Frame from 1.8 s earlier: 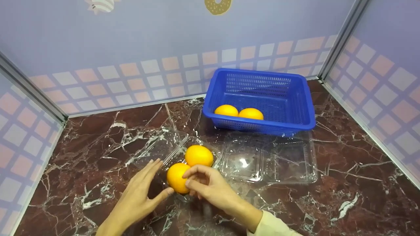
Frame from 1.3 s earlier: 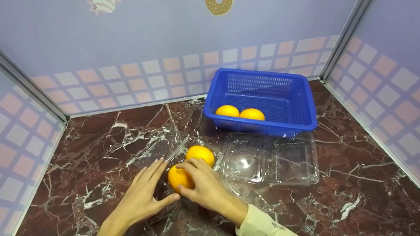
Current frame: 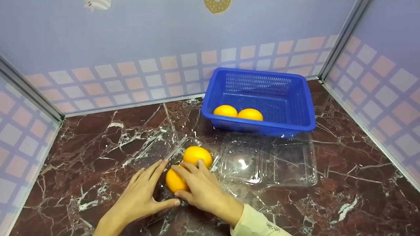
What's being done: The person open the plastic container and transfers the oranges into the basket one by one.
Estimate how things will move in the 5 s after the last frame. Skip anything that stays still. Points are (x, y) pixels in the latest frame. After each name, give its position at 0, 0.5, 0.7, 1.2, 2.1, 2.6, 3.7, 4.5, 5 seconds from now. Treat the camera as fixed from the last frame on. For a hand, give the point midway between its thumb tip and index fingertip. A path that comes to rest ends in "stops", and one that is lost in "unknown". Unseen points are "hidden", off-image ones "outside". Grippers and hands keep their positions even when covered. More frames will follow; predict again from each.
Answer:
orange: (178, 180) (178, 179) (178, 180) (178, 180) (179, 180) (179, 176) (181, 171) (203, 144) (215, 129)
right hand: (172, 176) (172, 177) (172, 177) (172, 177) (175, 177) (176, 174) (176, 168) (197, 142) (207, 129)

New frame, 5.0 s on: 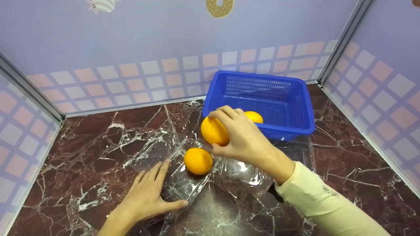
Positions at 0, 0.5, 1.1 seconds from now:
orange: (216, 130) (227, 110) (242, 92)
right hand: (208, 130) (220, 110) (237, 92)

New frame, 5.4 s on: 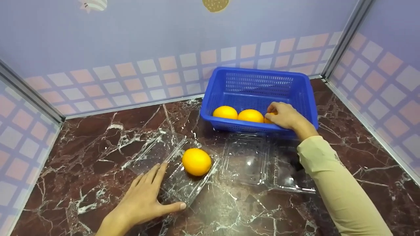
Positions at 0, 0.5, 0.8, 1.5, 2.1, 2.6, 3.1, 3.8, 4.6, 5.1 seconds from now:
right hand: (264, 112) (263, 112) (263, 111) (263, 111) (265, 105) (266, 101) (262, 103) (247, 103) (216, 114) (202, 125)

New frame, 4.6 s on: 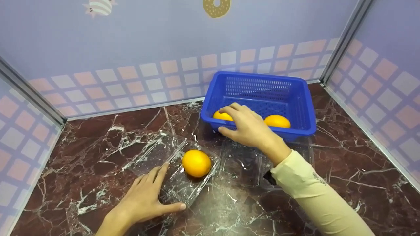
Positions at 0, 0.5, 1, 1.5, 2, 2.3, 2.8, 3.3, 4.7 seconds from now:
right hand: (216, 119) (203, 130) (196, 146) (190, 156) (187, 162) (187, 163) (187, 163) (188, 162) (188, 166)

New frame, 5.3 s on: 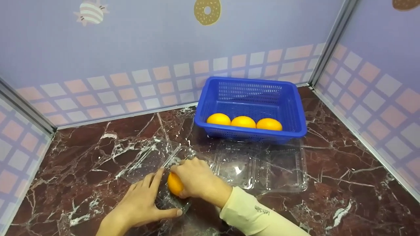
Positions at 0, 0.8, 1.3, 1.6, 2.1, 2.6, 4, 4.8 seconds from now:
orange: (180, 182) (179, 183) (180, 183) (180, 183) (179, 183) (179, 182) (195, 159) (206, 119)
right hand: (175, 180) (176, 182) (176, 181) (175, 182) (174, 182) (173, 180) (188, 157) (201, 116)

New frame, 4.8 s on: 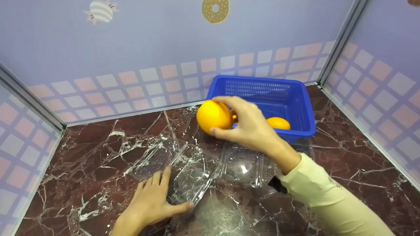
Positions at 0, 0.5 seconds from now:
orange: (215, 117) (223, 104)
right hand: (209, 114) (219, 99)

